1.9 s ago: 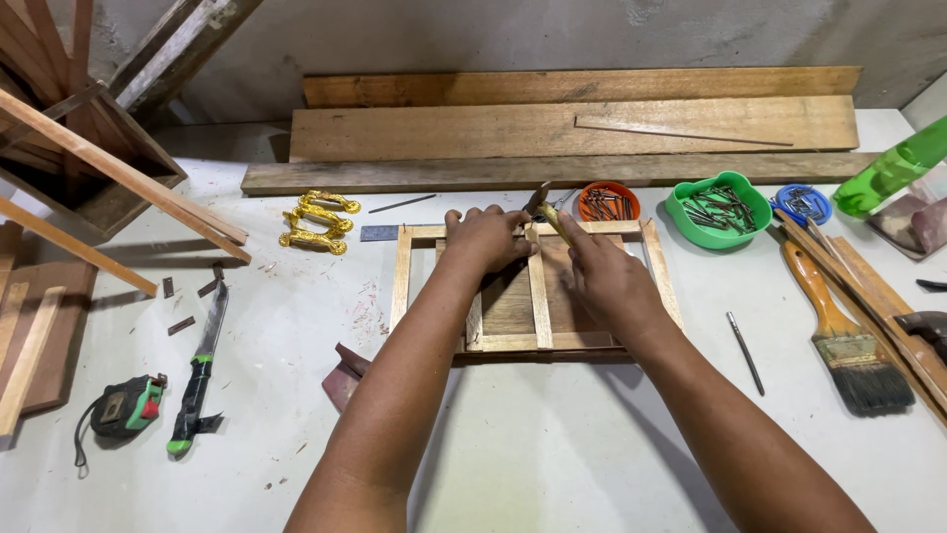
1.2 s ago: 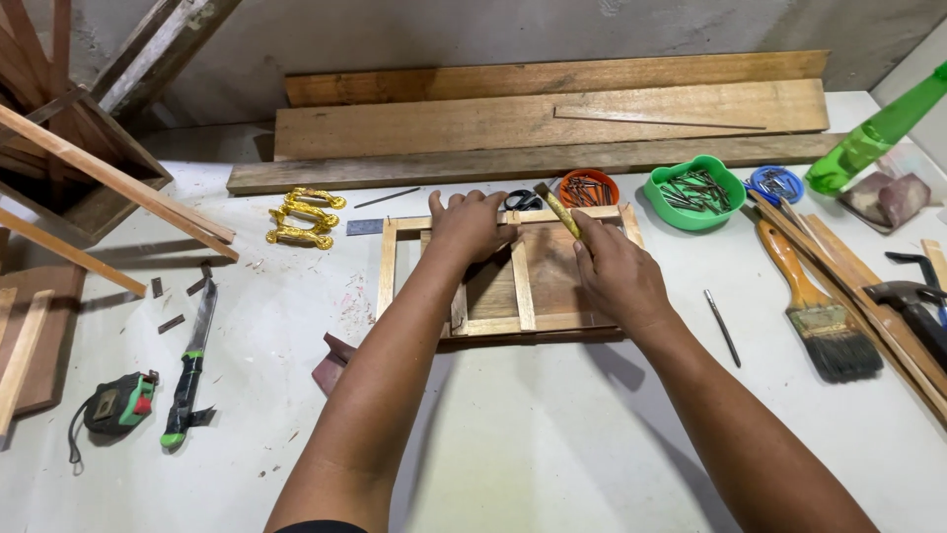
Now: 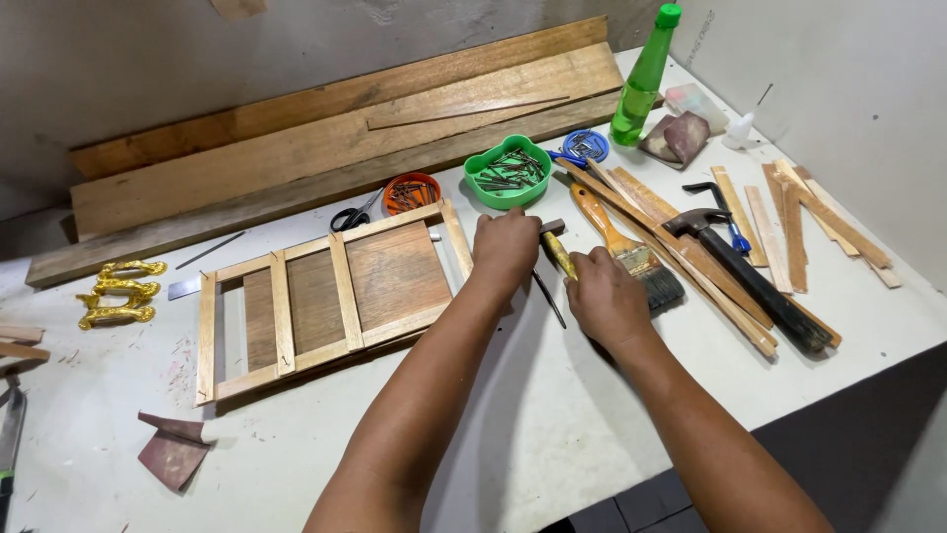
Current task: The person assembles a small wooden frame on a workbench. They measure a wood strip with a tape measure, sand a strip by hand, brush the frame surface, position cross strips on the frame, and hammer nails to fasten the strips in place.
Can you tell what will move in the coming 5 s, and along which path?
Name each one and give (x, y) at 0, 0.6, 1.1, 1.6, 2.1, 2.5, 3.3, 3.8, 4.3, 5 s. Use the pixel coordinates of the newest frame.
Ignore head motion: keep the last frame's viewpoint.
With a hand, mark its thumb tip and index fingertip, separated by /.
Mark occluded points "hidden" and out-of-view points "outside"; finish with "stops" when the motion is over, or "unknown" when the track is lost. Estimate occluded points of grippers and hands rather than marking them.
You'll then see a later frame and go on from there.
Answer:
small hammer with yellow and black handle: (570, 272) (586, 286) stops
left hand: (525, 237)/(534, 235) (447, 259)/(445, 238) (357, 347)/(345, 332) (359, 347)/(347, 337) (364, 352)/(352, 336) (415, 322)/(402, 298) (510, 189)/(507, 176) (494, 157)/(496, 162) (491, 166)/(493, 170) (481, 148)/(482, 153)
right hand: (568, 282)/(575, 259) (457, 294)/(452, 259) (369, 343)/(376, 322) (366, 346)/(372, 330) (370, 349)/(374, 328) (422, 316)/(418, 292) (531, 190)/(534, 175) (532, 161)/(530, 161) (530, 159)/(525, 158) (522, 159)/(515, 157)

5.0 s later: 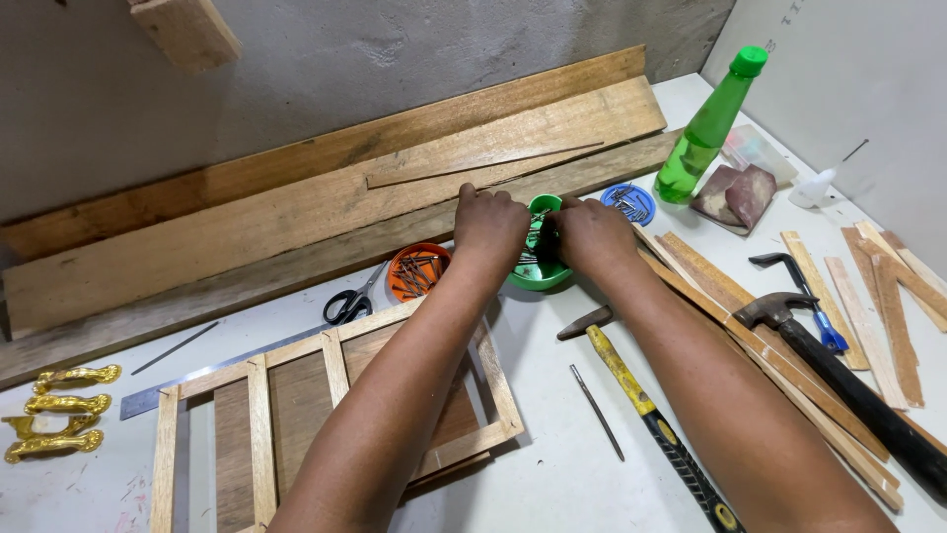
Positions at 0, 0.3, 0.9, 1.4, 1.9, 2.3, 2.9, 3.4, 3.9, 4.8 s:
small nail: hidden hidden hidden (553, 205) (546, 214) (496, 255) (371, 398) (356, 454) (352, 461) (348, 463)
left hand: (508, 221)/(509, 225) (516, 238)/(519, 240) (534, 243)/(528, 245) (541, 212)/(548, 208) (537, 213)/(542, 212) (493, 265)/(493, 263) (340, 474)/(327, 444) (337, 519)/(316, 494) (331, 525)/(312, 507) (334, 527)/(315, 502)
right hand: (560, 235)/(550, 230) (563, 236)/(554, 233) (561, 235)/(559, 228) (563, 214)/(561, 209) (556, 224)/(558, 218) (496, 276)/(502, 261) (361, 443)/(362, 419) (340, 485)/(346, 468) (333, 492)/(342, 476) (335, 501)/(341, 482)

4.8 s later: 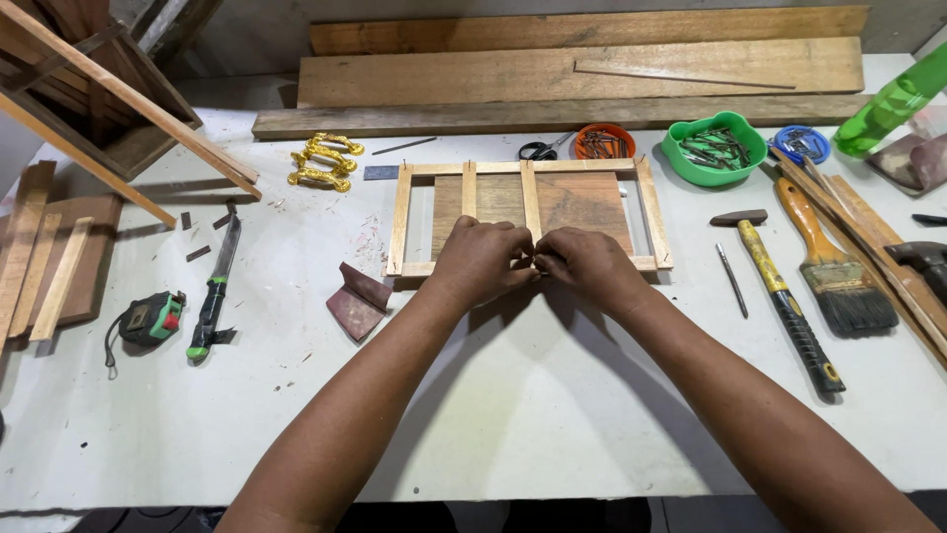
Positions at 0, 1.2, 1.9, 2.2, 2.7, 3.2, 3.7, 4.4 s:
small hammer with yellow and black handle: (777, 289) (777, 289) (777, 260) (789, 239) (662, 232) (605, 246) stops
left hand: (537, 276)/(525, 258) (734, 280)/(735, 250) (737, 221)/(747, 213) (739, 203)/(756, 195) (622, 186)/(628, 160) (546, 275)/(537, 239) stops
right hand: (540, 261)/(543, 254) (753, 277)/(766, 258) (777, 256)/(783, 231) (793, 242)/(789, 216) (655, 236)/(651, 210) (605, 254)/(590, 223) (604, 254)/(591, 226) (609, 248)/(595, 215)

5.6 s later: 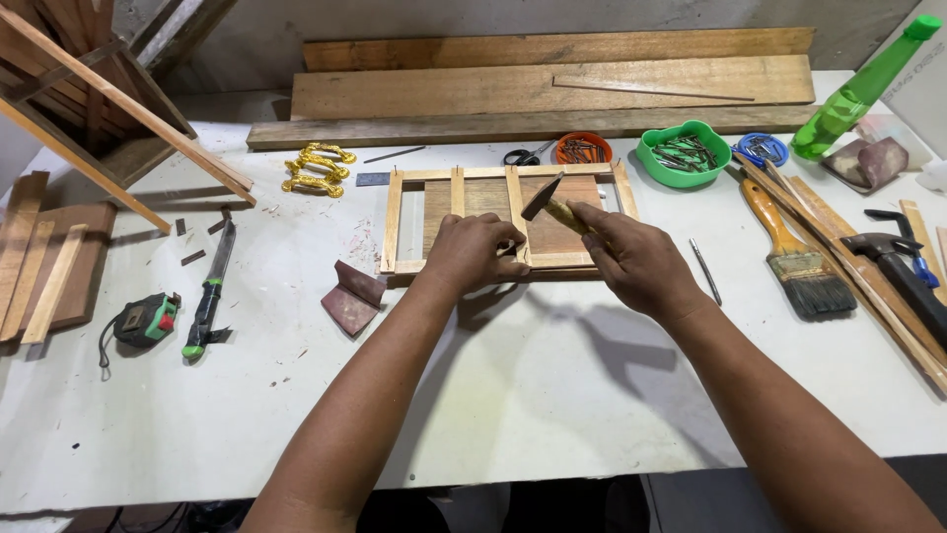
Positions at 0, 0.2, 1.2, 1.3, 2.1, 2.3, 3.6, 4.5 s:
small hammer with yellow and black handle: (586, 231) (577, 254) (578, 249) (577, 249) (590, 222) (590, 227) (672, 226) (746, 250)
small nail: (524, 253) (523, 256) (525, 257) (524, 256) (525, 254) (525, 255) hidden (505, 258)
left hand: (529, 274)/(519, 243) (530, 273)/(520, 250) (531, 272)/(521, 241) (529, 274)/(520, 244) (528, 274)/(520, 243) (528, 274)/(520, 242) (630, 218)/(627, 167) (702, 220)/(700, 217)
right hand: (586, 238)/(574, 202) (575, 262)/(559, 231) (580, 262)/(566, 230) (581, 257)/(567, 230) (590, 228)/(581, 194) (590, 235)/(584, 199) (660, 236)/(657, 213) (733, 263)/(742, 247)

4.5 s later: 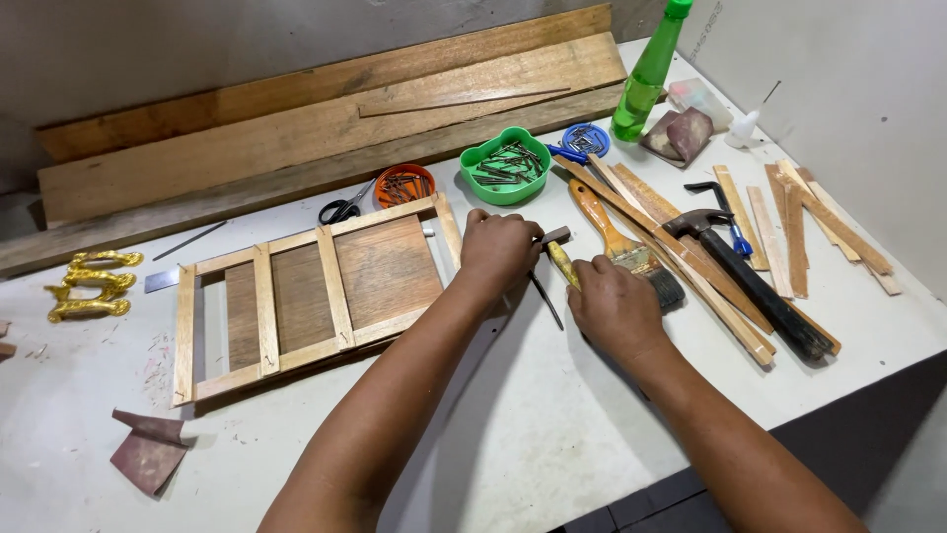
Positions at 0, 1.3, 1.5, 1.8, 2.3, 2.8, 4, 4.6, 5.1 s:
small hammer with yellow and black handle: (574, 281) (581, 315) stops
wooden frame with cross strips: (318, 298) (334, 302) (330, 302) (314, 309) (311, 312) (302, 309) stops
left hand: (538, 247)/(538, 242) (299, 323)/(267, 308) (281, 323)/(258, 309) (263, 330)/(241, 316) (264, 332)/(238, 321) (239, 351)/(217, 338) (337, 261)/(330, 255) (525, 289)/(536, 282) (529, 281)/(534, 278)
right hand: (571, 290)/(578, 270) (335, 326)/(350, 294) (336, 324)/(342, 293) (314, 332)/(322, 303) (311, 335)/(319, 305) (240, 369)/(246, 342) (337, 275)/(340, 253) (552, 310)/(558, 290) (556, 299)/(567, 296)

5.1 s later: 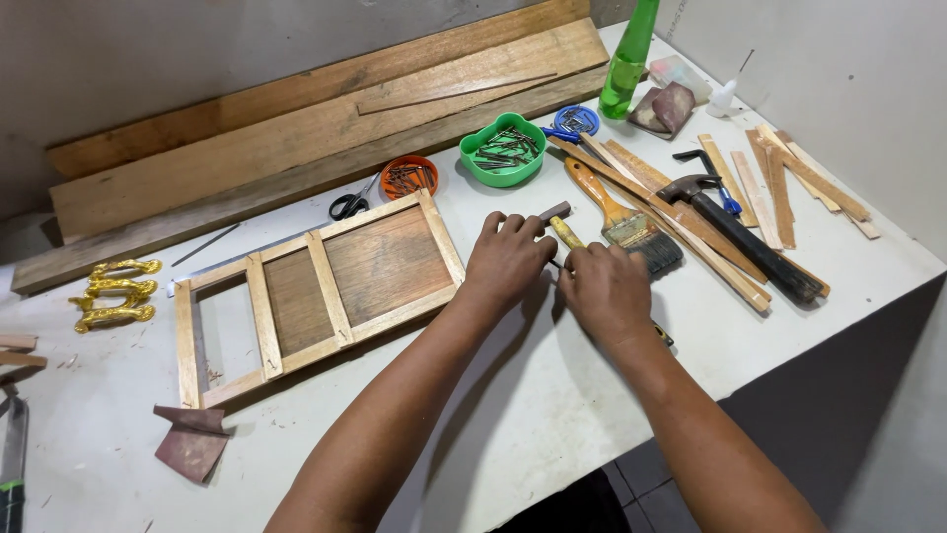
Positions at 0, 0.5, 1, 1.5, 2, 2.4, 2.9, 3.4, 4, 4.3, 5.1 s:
small hammer with yellow and black handle: (583, 255) (583, 255) (583, 255) (583, 255) (583, 255) (612, 273) (570, 236) (391, 278) (325, 309) (332, 284) (397, 275)
thin metal nail punch: (556, 266) (421, 260) (324, 310) (299, 316) (299, 316) (299, 316) (299, 316) (299, 316) (316, 315) (323, 280) (348, 255)
left hand: (537, 258)/(541, 254) (400, 266)/(389, 266) (297, 322)/(292, 322) (374, 285)/(367, 265) (568, 273)/(570, 252) (592, 281)/(601, 259) (555, 243)/(565, 236) (383, 283)/(396, 266) (287, 337)/(282, 321) (304, 314)/(312, 306) (349, 273)/(348, 259)
right hand: (564, 272)/(574, 268) (428, 268)/(432, 261) (323, 313)/(325, 304) (383, 291)/(383, 272) (578, 286)/(581, 260) (612, 293)/(619, 265) (580, 271)/(591, 234) (412, 298)/(415, 268) (323, 318)/(328, 295) (323, 294)/(328, 264) (391, 280)/(390, 254)

